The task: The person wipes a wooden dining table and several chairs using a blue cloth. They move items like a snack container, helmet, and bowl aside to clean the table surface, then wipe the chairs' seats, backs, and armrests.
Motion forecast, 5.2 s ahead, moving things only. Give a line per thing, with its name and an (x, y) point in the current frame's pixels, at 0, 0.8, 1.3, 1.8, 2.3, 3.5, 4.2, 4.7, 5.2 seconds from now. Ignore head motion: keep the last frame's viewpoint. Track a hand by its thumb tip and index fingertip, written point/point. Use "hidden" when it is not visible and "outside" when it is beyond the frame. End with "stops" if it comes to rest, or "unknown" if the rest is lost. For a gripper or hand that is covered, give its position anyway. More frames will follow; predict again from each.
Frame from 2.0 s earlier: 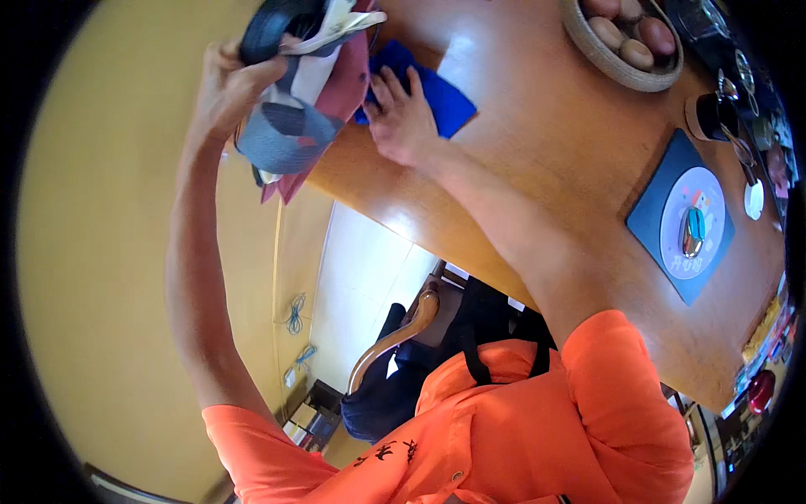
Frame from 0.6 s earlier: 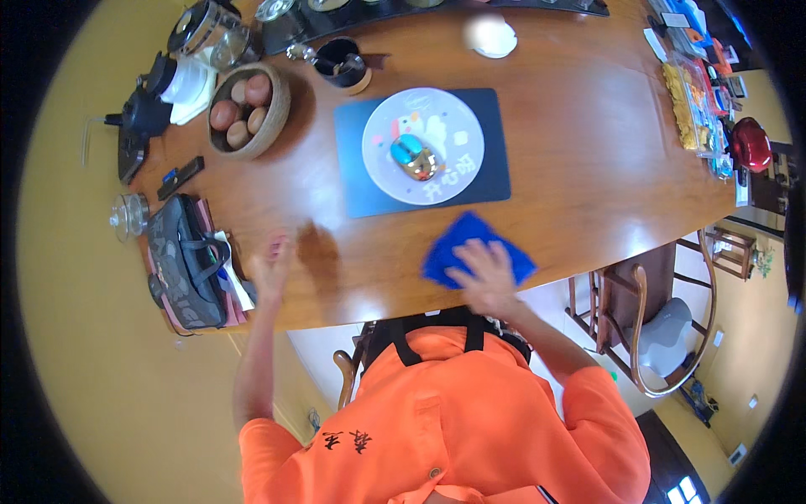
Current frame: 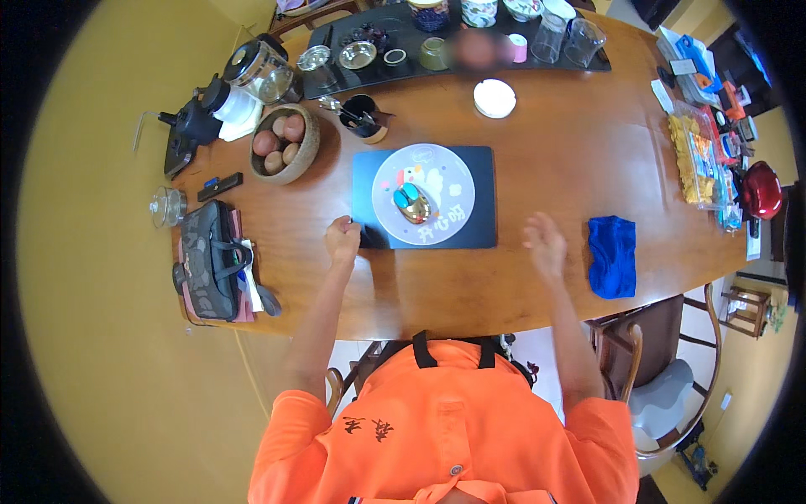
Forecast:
blue cloth: (612, 257) (612, 257) (612, 257) (615, 255) (605, 237) (406, 179) (532, 229) (598, 250) (618, 172)
blue mouse pad with round mat and mouse: (423, 197) (365, 253) (334, 256) (325, 261) stops
left hand: (353, 223)/(348, 220) (313, 277)/(313, 279) (290, 281)/(289, 278) (307, 298)/(289, 291) (312, 288)/(295, 280) (315, 282)/(304, 266) (314, 283)/(301, 266) (318, 352)/(303, 348) (427, 366)/(424, 358)
right hand: (535, 229)/(540, 214) (443, 270)/(444, 256) (409, 272)/(408, 258) (576, 244)/(596, 219) (603, 238)/(613, 213) (432, 201)/(414, 180) (525, 255)/(519, 232) (589, 279)/(587, 260) (607, 189)/(608, 167)

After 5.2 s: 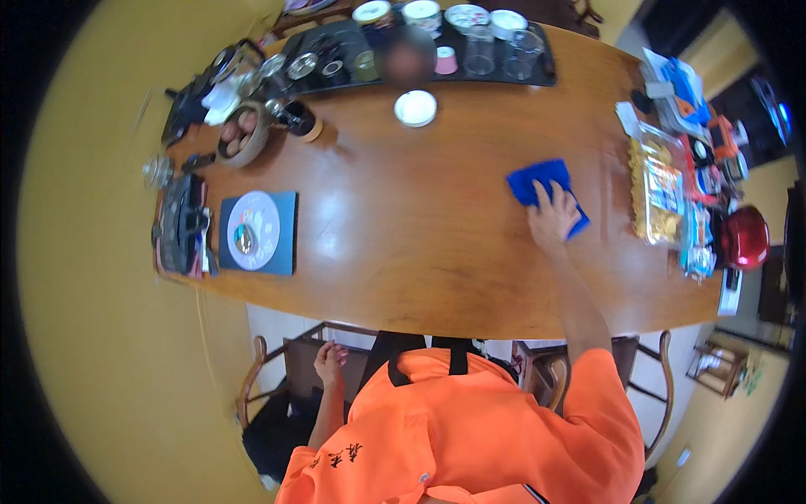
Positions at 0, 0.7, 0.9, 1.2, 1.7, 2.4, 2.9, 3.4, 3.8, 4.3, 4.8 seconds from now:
blue cloth: (544, 189) (486, 293) (517, 295) (438, 338) (276, 308) (333, 323) (530, 326) (645, 338) (581, 388) (524, 450) (543, 428)
wooden armchair with black jacket: (290, 391) (318, 414) (315, 423) (316, 427) (316, 420) (318, 424) (330, 407) stops
left hand: (332, 348)/(332, 341) (388, 375)/(387, 371) (390, 387)/(389, 381) (397, 419)/(389, 413) (412, 416)/(405, 417) (411, 416)/(402, 415) (400, 420)/(388, 415) (385, 416)/(371, 407) (391, 417)/(382, 404) (394, 415)/(385, 401) (397, 428)/(389, 417)
right hand: (534, 207)/(536, 184) (523, 302)/(505, 293) (551, 300)/(536, 286) (484, 326)/(462, 318) (313, 300)/(314, 295) (373, 307)/(372, 301) (549, 335)/(545, 328) (646, 343)/(652, 331) (583, 383)/(588, 365) (527, 458)/(524, 447) (529, 419)/(534, 408)

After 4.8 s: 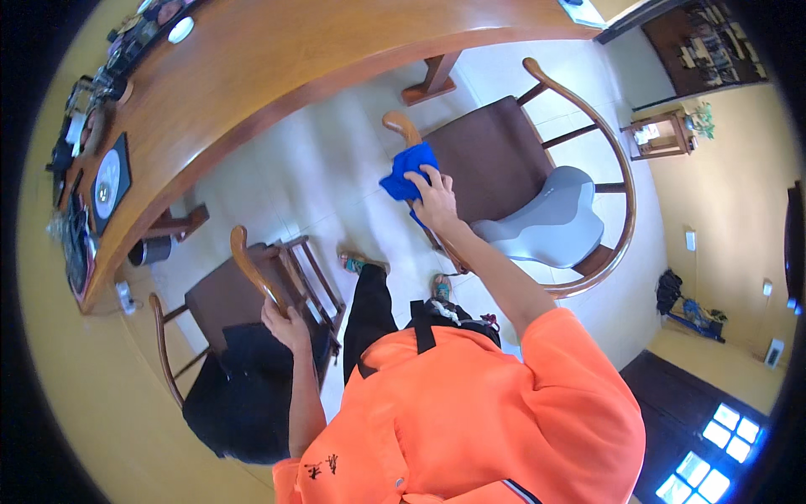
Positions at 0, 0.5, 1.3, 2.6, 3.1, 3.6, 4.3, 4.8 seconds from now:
blue cloth: (411, 173) (544, 283) (340, 383) (239, 243) (313, 315) (324, 324) (305, 349) (176, 325)
wooden armchair with black jacket: (246, 338) (246, 338) (249, 348) (257, 354) (248, 345) (250, 335) stops
left hand: (289, 309)/(270, 298) (373, 352)/(367, 342) (292, 441)/(283, 438) (290, 433)/(287, 430) (299, 443)/(293, 442) (296, 475)/(293, 472) (219, 447)/(221, 443) (172, 415)/(174, 412)
right hand: (419, 204)/(408, 183) (559, 298)/(547, 297) (363, 380)/(336, 377) (253, 244)/(236, 240) (325, 315)/(304, 307) (334, 329)/(321, 315) (305, 352)/(307, 335) (172, 330)/(175, 315)

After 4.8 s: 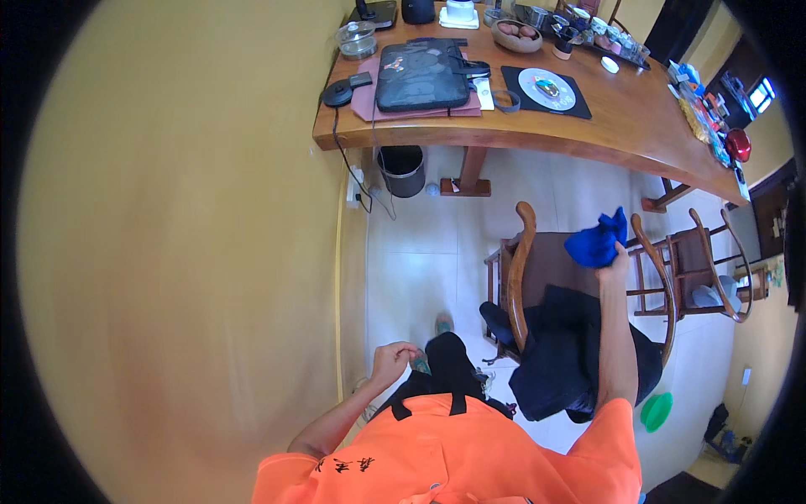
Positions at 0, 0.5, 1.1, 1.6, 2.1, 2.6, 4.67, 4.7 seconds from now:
blue cloth: (596, 242) (531, 165) (383, 171) (482, 186) (441, 28) (399, 39) (359, 42) (357, 43)
left hand: (407, 349)/(415, 346) (373, 259)/(379, 255) (372, 244)/(379, 241) (375, 185)/(382, 185) (339, 67)/(338, 64) (338, 57)/(331, 56) stops
right hand: (618, 240)/(608, 233) (543, 162)/(536, 161) (406, 159)/(392, 151) (491, 174)/(484, 170) (442, 30)/(442, 24) (405, 45)/(394, 41) (375, 46)/(360, 44) (374, 46)/(358, 44)

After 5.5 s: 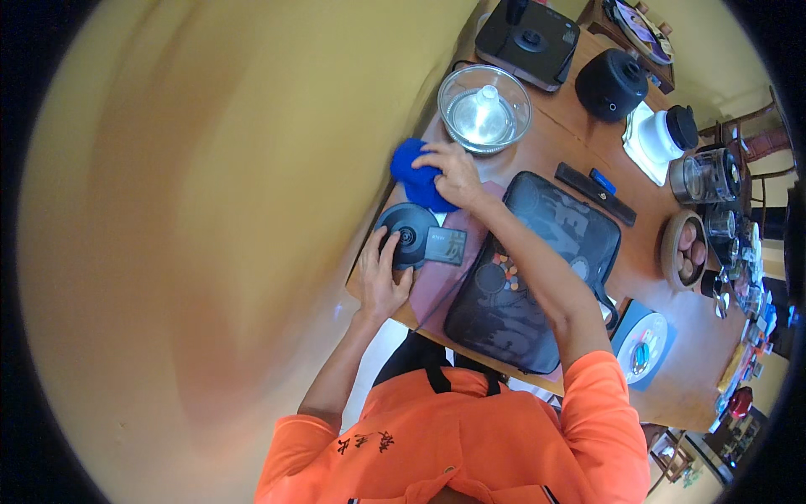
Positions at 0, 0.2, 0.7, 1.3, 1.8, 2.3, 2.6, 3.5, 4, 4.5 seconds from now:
blue cloth: (419, 174) (426, 177) (539, 193) (404, 210) (497, 207) (587, 405) (574, 385) (540, 368) (415, 304) (577, 390)
left hand: (409, 268)/(397, 233) (422, 269)/(416, 237) (445, 262)/(460, 227) (399, 271)/(381, 241) (403, 271)/(400, 247) (490, 337)/(508, 329) (523, 381)/(540, 379) (423, 382)/(432, 377) (371, 385)/(377, 379) (424, 384)/(431, 381)
right hand: (438, 176)/(418, 167) (457, 182)/(431, 156) (556, 211)/(552, 170) (426, 221)/(405, 223) (526, 234)/(515, 196) (578, 416)/(603, 403) (548, 392)/(567, 383) (537, 368)/(546, 363) (429, 306)/(430, 295) (575, 390)/(587, 389)

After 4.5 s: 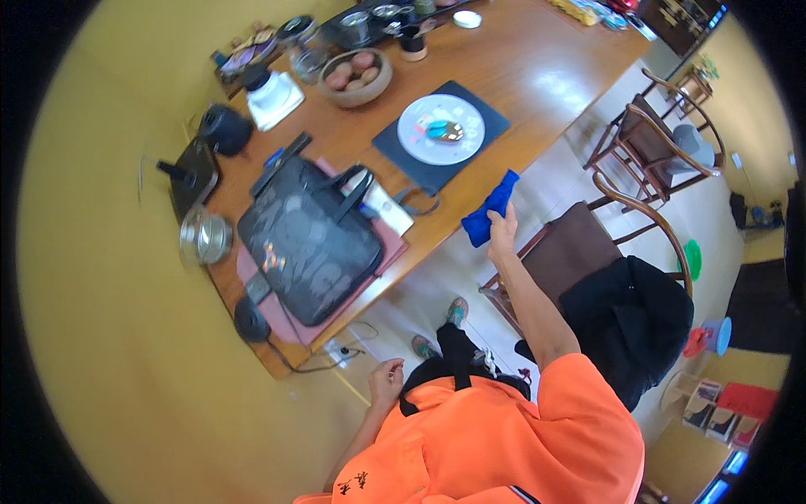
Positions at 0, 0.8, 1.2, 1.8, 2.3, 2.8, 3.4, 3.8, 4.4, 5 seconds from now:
blue cloth: (490, 209) (562, 126) (533, 79) (521, 104) (500, 96) (515, 74) (434, 78) (547, 72) (531, 163) (455, 230)
left hand: (400, 366)/(401, 359) (501, 198)/(515, 181) (507, 203)/(519, 182) (510, 198)/(521, 183) (510, 199)/(521, 182) (516, 198)/(524, 182) (515, 198)/(523, 183) (511, 197)/(521, 184) (499, 202)/(512, 184) (507, 181)/(512, 165)
right hand: (485, 212)/(496, 196) (557, 132)/(566, 119) (522, 88)/(518, 75) (523, 124)/(509, 108) (505, 122)/(492, 108) (511, 90)/(499, 78) (437, 88)/(429, 89) (546, 79)/(540, 65) (528, 180)/(536, 159) (456, 221)/(456, 223)

